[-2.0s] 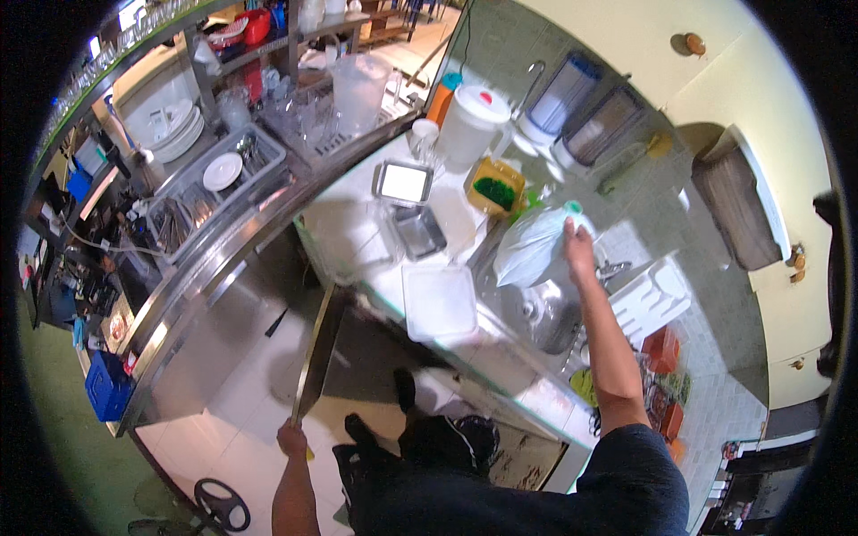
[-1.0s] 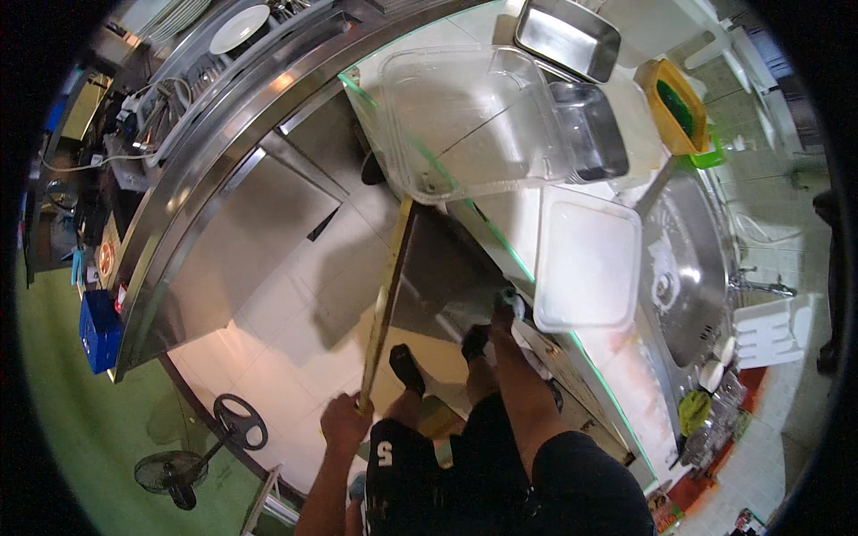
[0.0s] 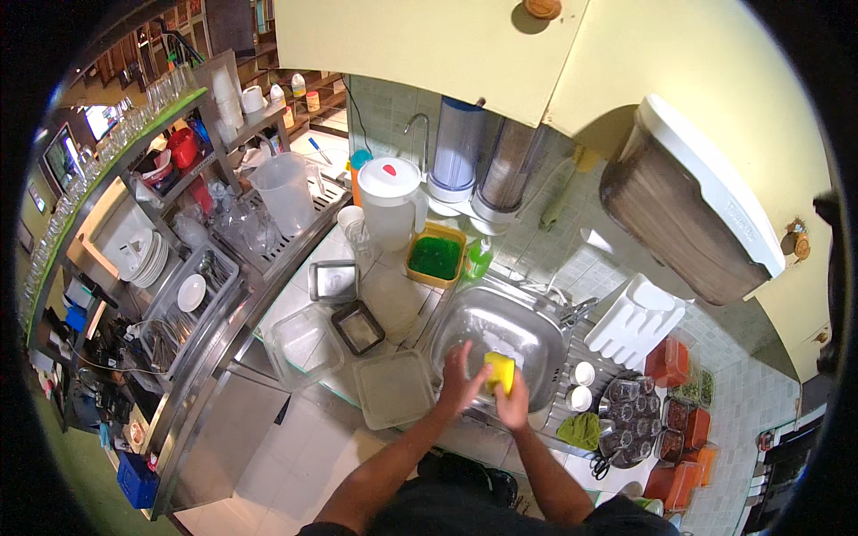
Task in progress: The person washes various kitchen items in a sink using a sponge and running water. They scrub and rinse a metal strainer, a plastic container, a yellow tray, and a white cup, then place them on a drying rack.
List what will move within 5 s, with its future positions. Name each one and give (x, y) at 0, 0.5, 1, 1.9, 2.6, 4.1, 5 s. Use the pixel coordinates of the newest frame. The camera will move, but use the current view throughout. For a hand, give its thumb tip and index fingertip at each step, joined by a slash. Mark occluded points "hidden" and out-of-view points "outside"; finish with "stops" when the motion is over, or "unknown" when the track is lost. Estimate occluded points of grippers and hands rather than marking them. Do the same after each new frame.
yellow and green sponge: (499, 371) (452, 260) (426, 269) (449, 264) (440, 269) (434, 268) (445, 268)
left hand: (479, 368)/(469, 351) (445, 293)/(436, 293) (448, 286)/(431, 288) (447, 286)/(428, 290) (447, 286)/(427, 289) (445, 285)/(423, 288) (444, 290)/(443, 287)
right hand: (493, 392)/(501, 376) (463, 269)/(461, 254) (434, 263)/(422, 260) (457, 262)/(447, 257) (445, 278)/(436, 266) (442, 272)/(428, 268) (449, 264)/(442, 263)

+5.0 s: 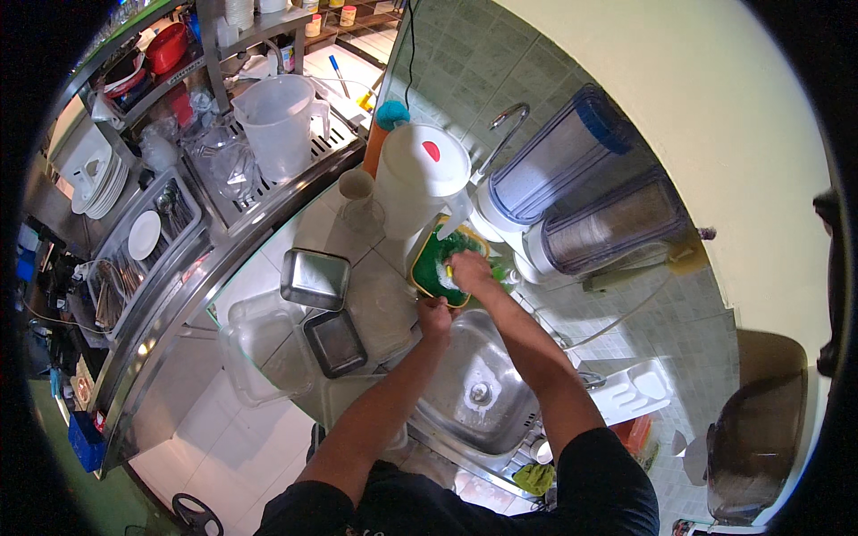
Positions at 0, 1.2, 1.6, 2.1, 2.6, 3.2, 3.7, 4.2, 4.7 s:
yellow and green sponge: (450, 271) (447, 272) (439, 245) (445, 260) (446, 244) (500, 365) (471, 353) (454, 363) (451, 328)
clear plastic container: (269, 344) (269, 344) (269, 344) (268, 343) (236, 379) (451, 366) (443, 346) (446, 365) (461, 346)
left hand: (442, 297)/(442, 292) (370, 439)/(367, 424) (335, 435)/(316, 416) (256, 387)/(262, 385) (246, 422)/(232, 406) (430, 391)/(408, 362) (433, 360)/(428, 335) (421, 379)/(436, 347) (438, 367)/(459, 326)
right hand: (458, 269)/(448, 264) (454, 274)/(445, 269) (442, 252)/(438, 239) (452, 264)/(448, 257) (443, 250)/(447, 235) (488, 366)/(516, 354) (468, 356)/(484, 360) (441, 358)/(458, 360) (446, 329)/(466, 326)

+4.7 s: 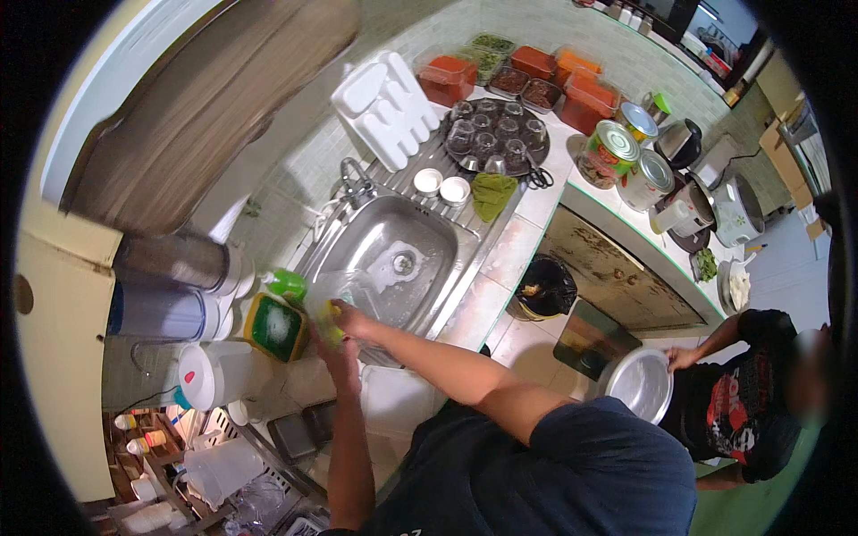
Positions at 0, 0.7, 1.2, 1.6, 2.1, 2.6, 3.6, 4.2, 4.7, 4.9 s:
yellow and green sponge: (331, 316) (340, 298) (365, 281) (368, 287) (372, 300) (367, 300) (414, 260) (387, 270) (360, 280) (335, 284)
clear plastic container: (342, 308) (350, 306) (371, 304) (365, 310) (368, 314) (372, 301) (380, 289) (367, 293) (349, 285) (344, 289)
left hand: (352, 338)/(317, 320) (367, 319)/(348, 316) (393, 316)/(374, 316) (383, 308)/(345, 308) (389, 311)/(349, 308) (381, 318)/(351, 316) (353, 301)/(357, 292) (342, 300)/(349, 293) (329, 296)/(335, 293) (328, 303)/(343, 304)
right hand: (330, 323)/(330, 299) (333, 298)/(329, 298) (349, 273)/(348, 278) (363, 290)/(358, 290) (364, 299)/(360, 302) (358, 295)/(352, 296) (403, 263)/(398, 261) (379, 300)/(356, 290) (371, 301)/(352, 284) (339, 295)/(329, 282)

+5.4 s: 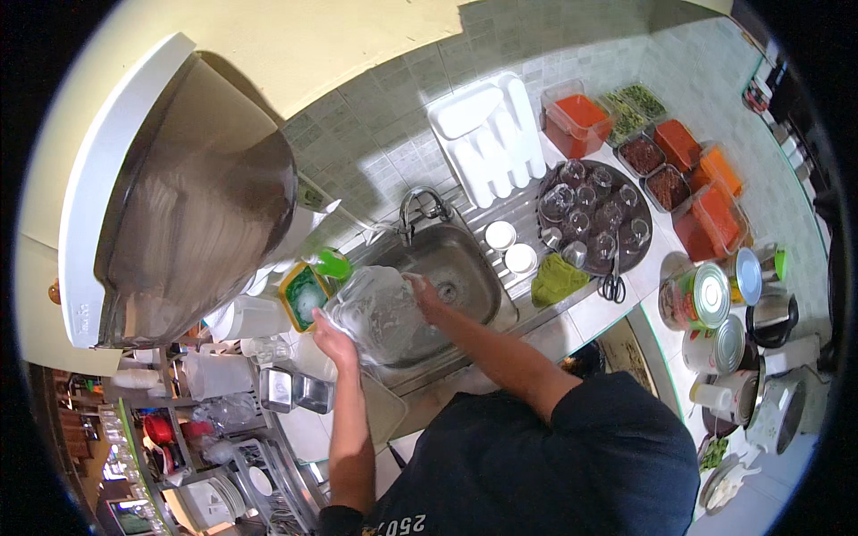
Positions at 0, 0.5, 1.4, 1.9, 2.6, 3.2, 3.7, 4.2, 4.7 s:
yellow and green sponge: (376, 304) (386, 314) (456, 309) (409, 306) (311, 287) (378, 297) (384, 310) (423, 261) (382, 294)
clear plastic container: (375, 312) (378, 297) (414, 302) (406, 300) stops
white square plastic lid: (378, 409) (378, 409) (379, 407) (379, 406) (393, 382) (411, 297) (377, 291) (422, 316) (407, 324)
left hand: (315, 316)/(339, 328) (334, 311)/(355, 316) (425, 304)/(421, 302) (363, 413)/(354, 412) (368, 413)/(375, 406) (378, 316)/(375, 311) (346, 315)/(347, 309) (401, 335)/(407, 329) (396, 322)/(390, 302)
right hand: (401, 273)/(398, 281) (377, 327)/(375, 307) (457, 292)/(445, 296) (402, 288)/(395, 298) (317, 296)/(308, 280) (378, 311)/(370, 297) (377, 330)/(368, 313) (412, 270)/(410, 262) (379, 300)/(383, 288)

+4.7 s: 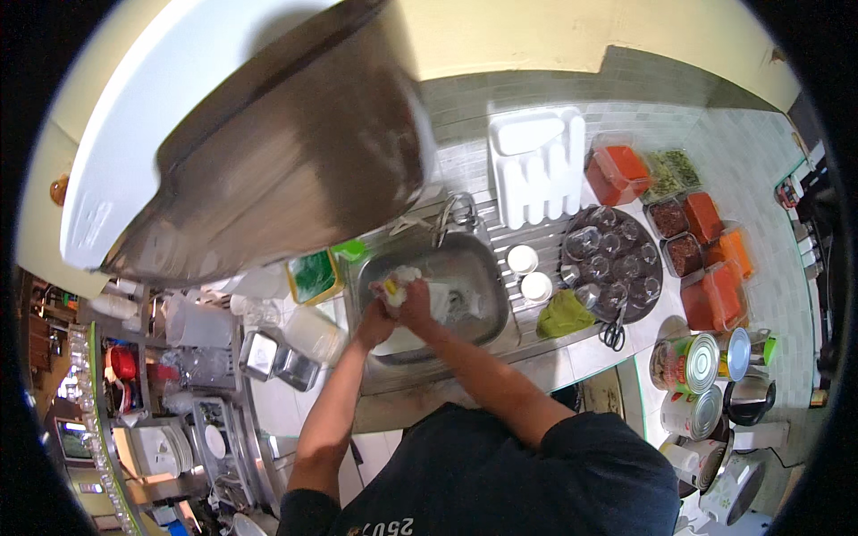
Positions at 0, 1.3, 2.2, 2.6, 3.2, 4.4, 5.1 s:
yellow and green sponge: (393, 287) (413, 310) (462, 327) (471, 346) (510, 345) (418, 312) (407, 330)
white square plastic lid: (409, 322) (397, 310) (406, 300) stops
small white cup: (535, 287) (535, 287) (535, 287) (535, 287) (497, 317) (399, 328) (395, 323)
left hand: (400, 317)/(398, 296) (394, 321)/(388, 303) (404, 313)/(418, 296) (503, 303)/(517, 273) (497, 329)/(505, 297) (396, 322)/(396, 314) (385, 307)/(406, 316)
right hand: (388, 291)/(395, 281) (423, 278)/(421, 286) (464, 303)/(462, 308) (481, 322)/(470, 325) (516, 336)/(500, 329) (401, 317)/(402, 310) (395, 334)/(402, 321)

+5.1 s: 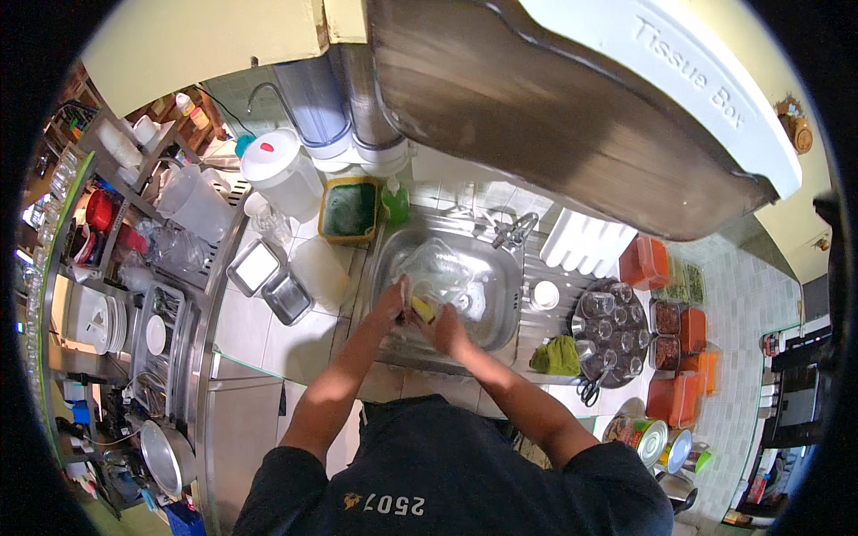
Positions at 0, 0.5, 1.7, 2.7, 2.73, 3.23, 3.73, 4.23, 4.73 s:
yellow and green sponge: (424, 310) (425, 303) (434, 319) (469, 312) (469, 312) (537, 290) (461, 296) (420, 298) hidden
small white cup: (408, 297) (418, 287) (418, 297) (452, 327) (451, 327) (432, 324) hidden hidden hidden
small white cup: (544, 295) (544, 295) (544, 295) (544, 295) (544, 295) (546, 298) (450, 321) (419, 300) (431, 313)
left hand: (405, 278)/(418, 296) (404, 271)/(417, 284) (425, 302)/(429, 292) (444, 325)/(439, 325) (442, 326)/(436, 324) (419, 330)/(414, 324) (451, 291)/(450, 283) (413, 276)/(426, 282) (425, 293)/(431, 295)
right hand: (412, 308)/(421, 299) (411, 311)/(416, 297) (447, 324)/(438, 306) (471, 319)/(460, 316) (474, 320)/(466, 316) (534, 307)/(538, 302) (455, 305)/(463, 294) (437, 328)/(438, 322) (434, 328)/(428, 317)

